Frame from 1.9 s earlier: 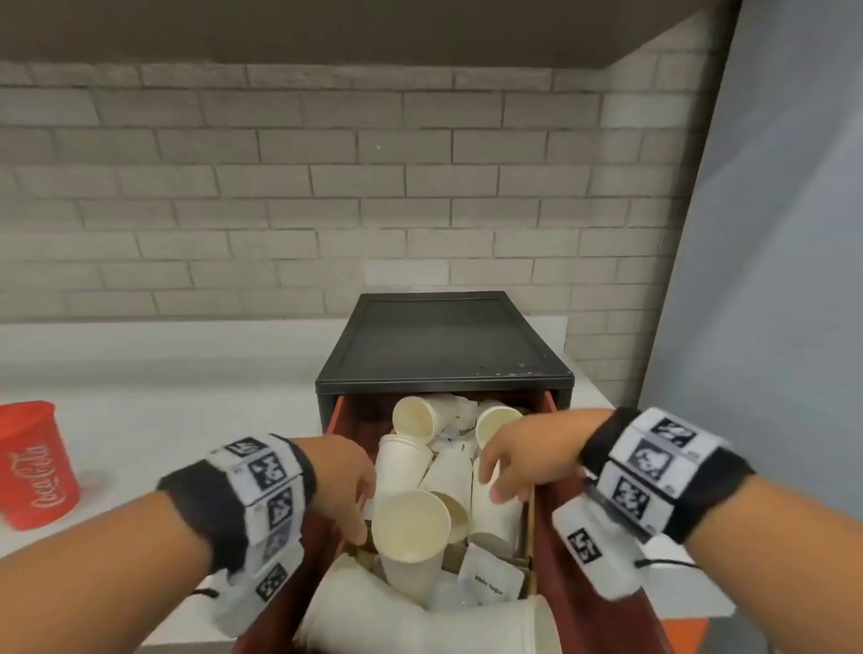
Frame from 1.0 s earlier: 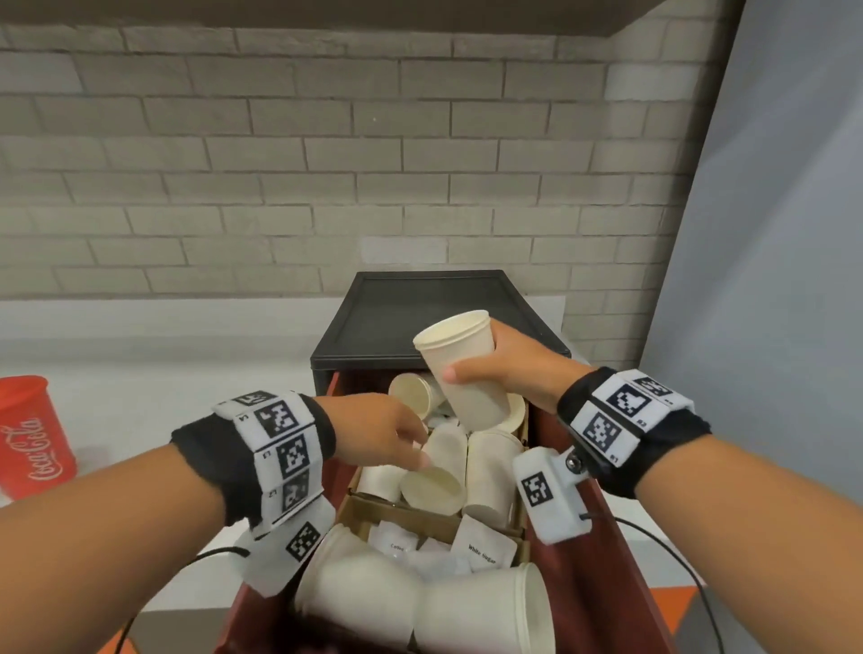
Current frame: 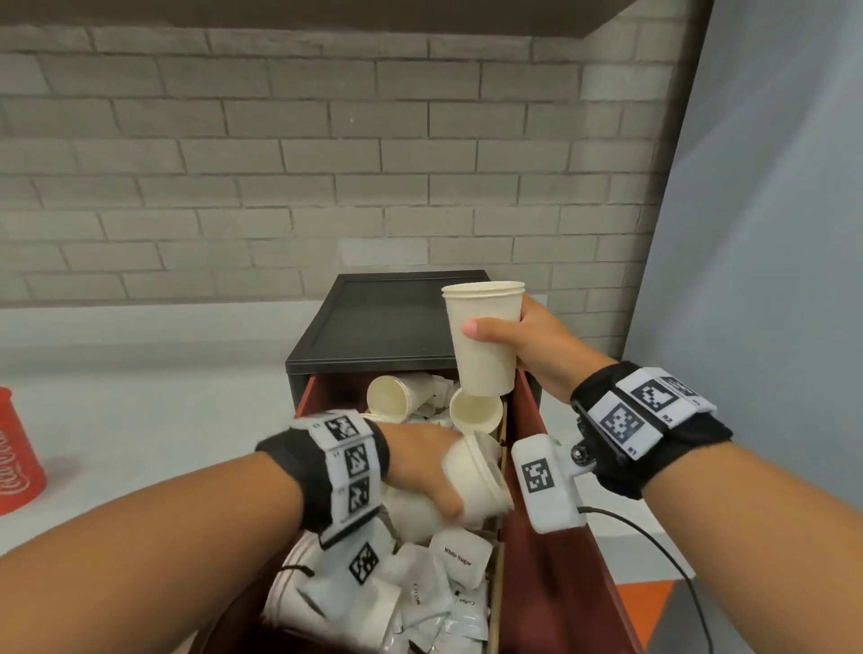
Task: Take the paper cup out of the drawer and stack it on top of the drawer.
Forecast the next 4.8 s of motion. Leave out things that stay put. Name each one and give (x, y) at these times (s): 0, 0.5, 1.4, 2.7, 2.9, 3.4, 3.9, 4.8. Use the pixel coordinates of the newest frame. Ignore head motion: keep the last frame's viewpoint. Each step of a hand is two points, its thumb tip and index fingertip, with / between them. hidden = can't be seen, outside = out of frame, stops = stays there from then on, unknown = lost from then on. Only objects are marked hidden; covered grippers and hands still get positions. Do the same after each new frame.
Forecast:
white paper cup: (484, 337) (412, 349) (345, 325) (349, 276) (350, 280) (353, 283) (352, 274) (352, 274)
white paper cup: (452, 488) (405, 377) (342, 342) (348, 285) (350, 289) (353, 293) (352, 283) (352, 283)
white paper cup: (324, 600) (324, 600) (324, 593) (413, 267) (406, 275) (396, 288) stops
white paper cup: (420, 466) (420, 466) (420, 466) (420, 466) (420, 466) (420, 466) (420, 466) (415, 488)
left hand: (479, 534)/(491, 465) (444, 389)/(444, 345) (375, 315)/(367, 297) (370, 283)/(359, 269) (369, 284)/(356, 274) (361, 300)/(337, 288) (376, 340)/(359, 331) (393, 447)/(356, 423)
right hand: (457, 326)/(459, 302) (416, 350)/(408, 334) (321, 621)/(324, 549) (398, 282)/(413, 270) (391, 291)/(407, 277) (396, 296)/(414, 290) (413, 336)/(422, 338) (434, 488)/(390, 468)

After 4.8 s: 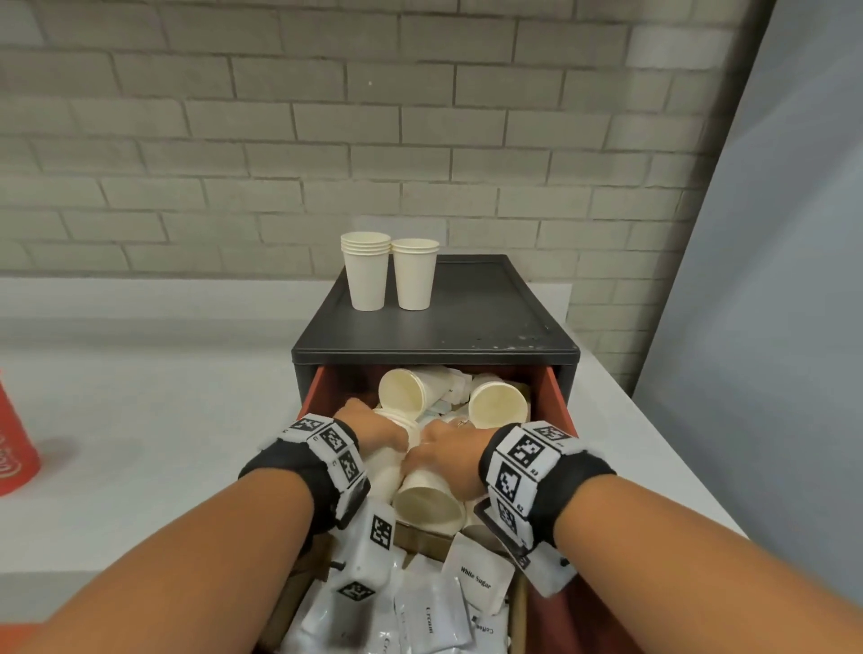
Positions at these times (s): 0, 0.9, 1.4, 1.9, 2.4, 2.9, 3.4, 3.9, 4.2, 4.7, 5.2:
white paper cup: (387, 458) (341, 306) (335, 261) (355, 267) (407, 269) (493, 269) (513, 255) (525, 278) (541, 292) (534, 292) (484, 264)
white paper cup: (429, 494) (417, 392) (458, 200) (420, 224) (426, 246) stops
white paper cup: (494, 473) (494, 473) (494, 473) (494, 473) (494, 473) (494, 473) (494, 473) (494, 473) (492, 492) (475, 415) (478, 291)
left hand: (406, 449)/(366, 418) (376, 303)/(357, 286) (368, 251)/(339, 237) (381, 265)/(351, 244) (437, 272)/(420, 246) (430, 309)/(407, 295) (441, 290)/(423, 284) (467, 356)/(454, 364) (532, 481)/(483, 468) (505, 439)/(489, 408) (502, 306)/(470, 268)
right hand: (450, 497)/(402, 472) (438, 428)/(414, 364) (423, 199)/(461, 180) (403, 222)/(449, 199) (401, 260)/(393, 255) (471, 260)/(476, 248) (491, 249)/(496, 239) (500, 269)/(502, 262) (513, 281)/(519, 278) (508, 287)/(515, 271) (460, 264)/(468, 257)

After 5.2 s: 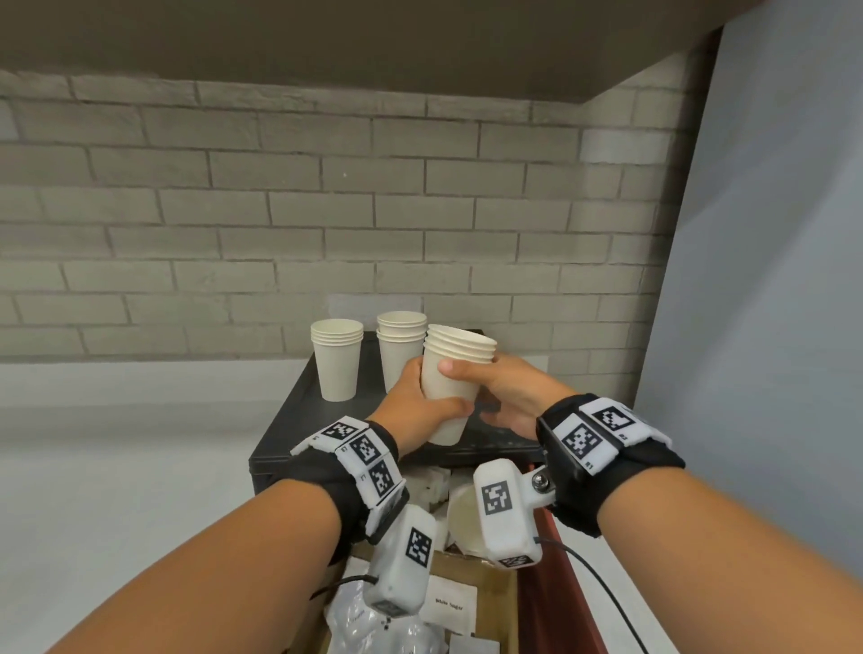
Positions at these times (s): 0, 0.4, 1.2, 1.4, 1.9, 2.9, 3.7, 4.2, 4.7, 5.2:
white paper cup: (399, 357) (399, 357) (410, 365) (414, 367) (416, 358) (442, 369) (401, 362) stops
white paper cup: (456, 369) (477, 333) (472, 352) stops
white paper cup: (401, 337) (401, 337) (410, 336) (415, 338) (423, 324) (420, 283) (399, 347) (402, 354) stops
white paper cup: (452, 391) (477, 345) (472, 363) stops
left hand: (477, 407)/(443, 363) (406, 374)/(393, 373) (430, 356)/(389, 339) (437, 350)/(410, 342) (446, 344)/(439, 332) (451, 290)/(429, 264) (405, 354)/(401, 342) (401, 376)/(396, 375) (358, 490)/(360, 501) (358, 508)/(374, 483)
right hand: (431, 367)/(441, 352) (456, 338)/(465, 325) (453, 371)/(478, 349) (458, 376)/(482, 361) (443, 321)/(450, 333) (408, 363)/(422, 338) (403, 361)/(413, 337) (426, 386)/(427, 387) (434, 505)/(426, 502) (416, 530)/(403, 478)

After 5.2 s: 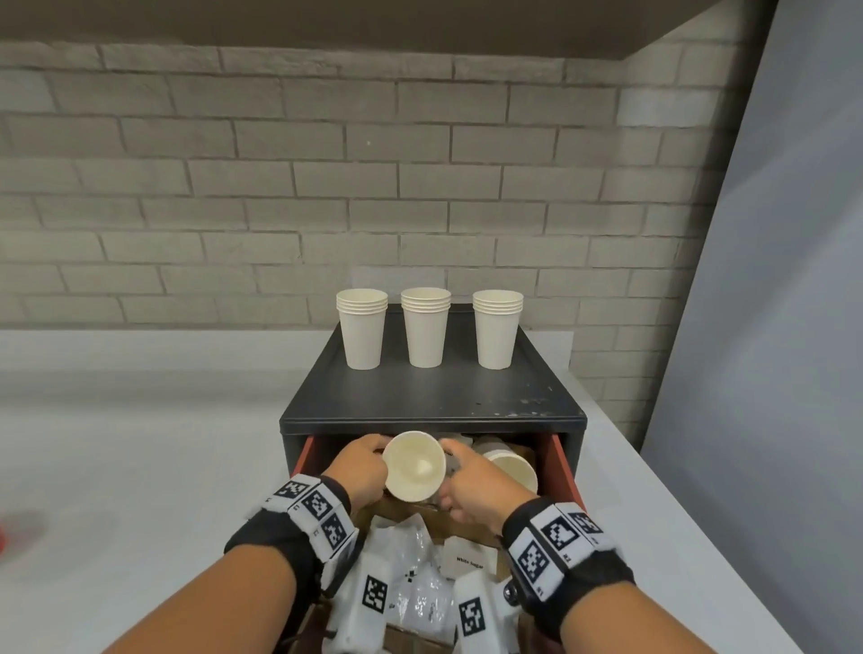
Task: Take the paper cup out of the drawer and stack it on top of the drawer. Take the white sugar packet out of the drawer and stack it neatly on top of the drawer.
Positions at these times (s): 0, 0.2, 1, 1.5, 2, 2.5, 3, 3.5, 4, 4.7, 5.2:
white paper cup: (415, 465) (417, 459) (551, 415) (552, 414) (549, 407) (508, 361) (515, 346) stops
white paper cup: (508, 467) (508, 467) (506, 483) (510, 482) (481, 467) (503, 377) (515, 357) stops
left hand: (383, 469)/(399, 447) (386, 497)/(415, 452) (479, 484)/(492, 444) (499, 519)/(503, 470) (464, 522)/(474, 463) (502, 425)/(498, 365) (502, 382)/(507, 334) (456, 422)/(470, 415) (394, 521)/(380, 510) (399, 515)/(385, 505) (404, 456)/(405, 465)
right hand: (439, 491)/(426, 443) (446, 494)/(428, 437) (514, 416)/(549, 388) (517, 419)/(554, 389) (516, 411)/(546, 384) (469, 377)/(491, 347) (504, 371)/(524, 337) (534, 396)/(531, 390) (485, 500)/(491, 500) (452, 479)/(464, 473) (428, 476)/(443, 474)

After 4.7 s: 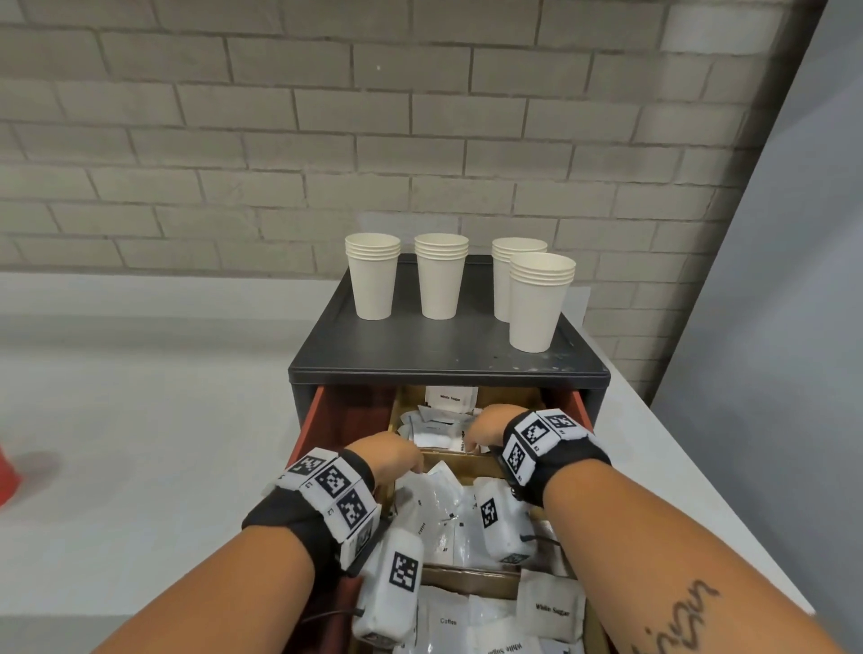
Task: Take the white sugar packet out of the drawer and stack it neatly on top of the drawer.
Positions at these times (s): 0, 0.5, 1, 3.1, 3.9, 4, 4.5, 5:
bunch of white packets: hidden hidden hidden (433, 519) (426, 511) (422, 512) (416, 496) (440, 493)
left hand: (412, 466)/(398, 457) (417, 409)/(417, 418) (426, 400)/(423, 408) (391, 508)/(384, 507) (410, 462)/(391, 472) (411, 459)/(391, 471) (408, 450)/(404, 481) (402, 438)/(394, 463)
right hand: (466, 433)/(477, 427) (441, 429)/(456, 428) (418, 442)/(423, 429) (466, 529)/(486, 528) (426, 535)/(464, 510) (417, 538)/(457, 499) (374, 548)/(412, 494) (426, 503)/(418, 455)

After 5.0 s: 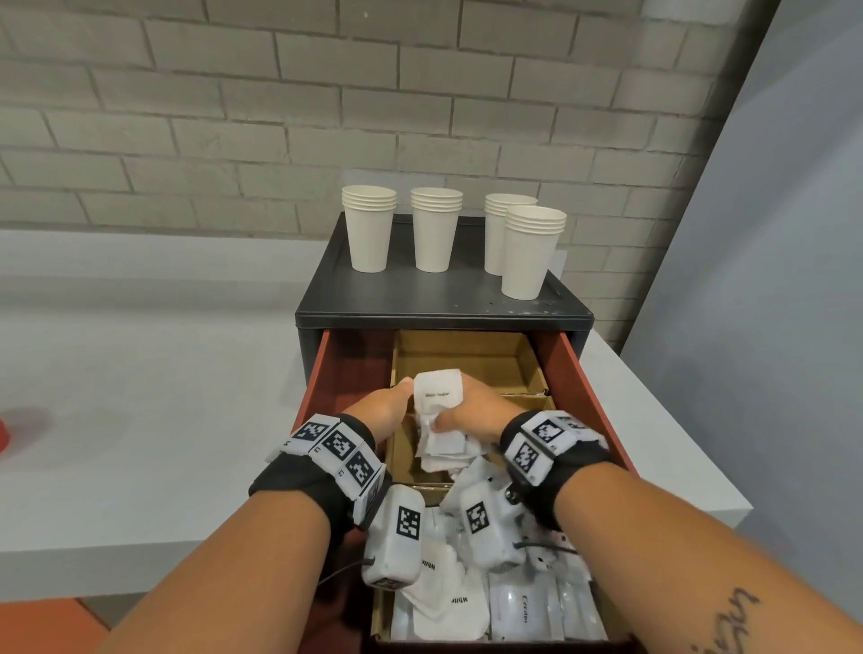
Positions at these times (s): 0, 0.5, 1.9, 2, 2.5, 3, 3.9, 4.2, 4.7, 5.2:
bunch of white packets: (442, 425) (489, 419) (460, 363) (455, 360) (436, 356) (385, 333) (387, 335) (402, 339) stops
white sugar packet: (438, 391) (480, 374) (477, 316) (472, 316) (489, 320) (432, 283) stops
glossy white sachet: hidden hidden hidden hidden (458, 363) (410, 336) (482, 373) (484, 445) stops
glossy white sachet: hidden hidden hidden hidden hidden hidden (419, 351) (440, 360) (461, 369) hidden
glossy white sachet: hidden hidden hidden hidden hidden hidden hidden hidden (414, 356) (472, 374)
left hand: (407, 376)/(396, 403) (421, 372)/(409, 381) (473, 368)/(485, 354) (468, 367)/(476, 349) (446, 362)/(441, 339) (397, 336)/(381, 319) (400, 336)/(387, 322) (417, 342)/(411, 330) (407, 334)/(409, 332) (414, 340)/(414, 340)
right hand: (431, 432)/(420, 394) (465, 420)/(459, 366) (453, 347)/(447, 326) (450, 350)/(444, 330) (499, 314)/(490, 312) (455, 288)/(452, 282) (490, 343)/(474, 341) (442, 350)/(439, 341) (450, 343)/(453, 337) (464, 372)/(464, 362)

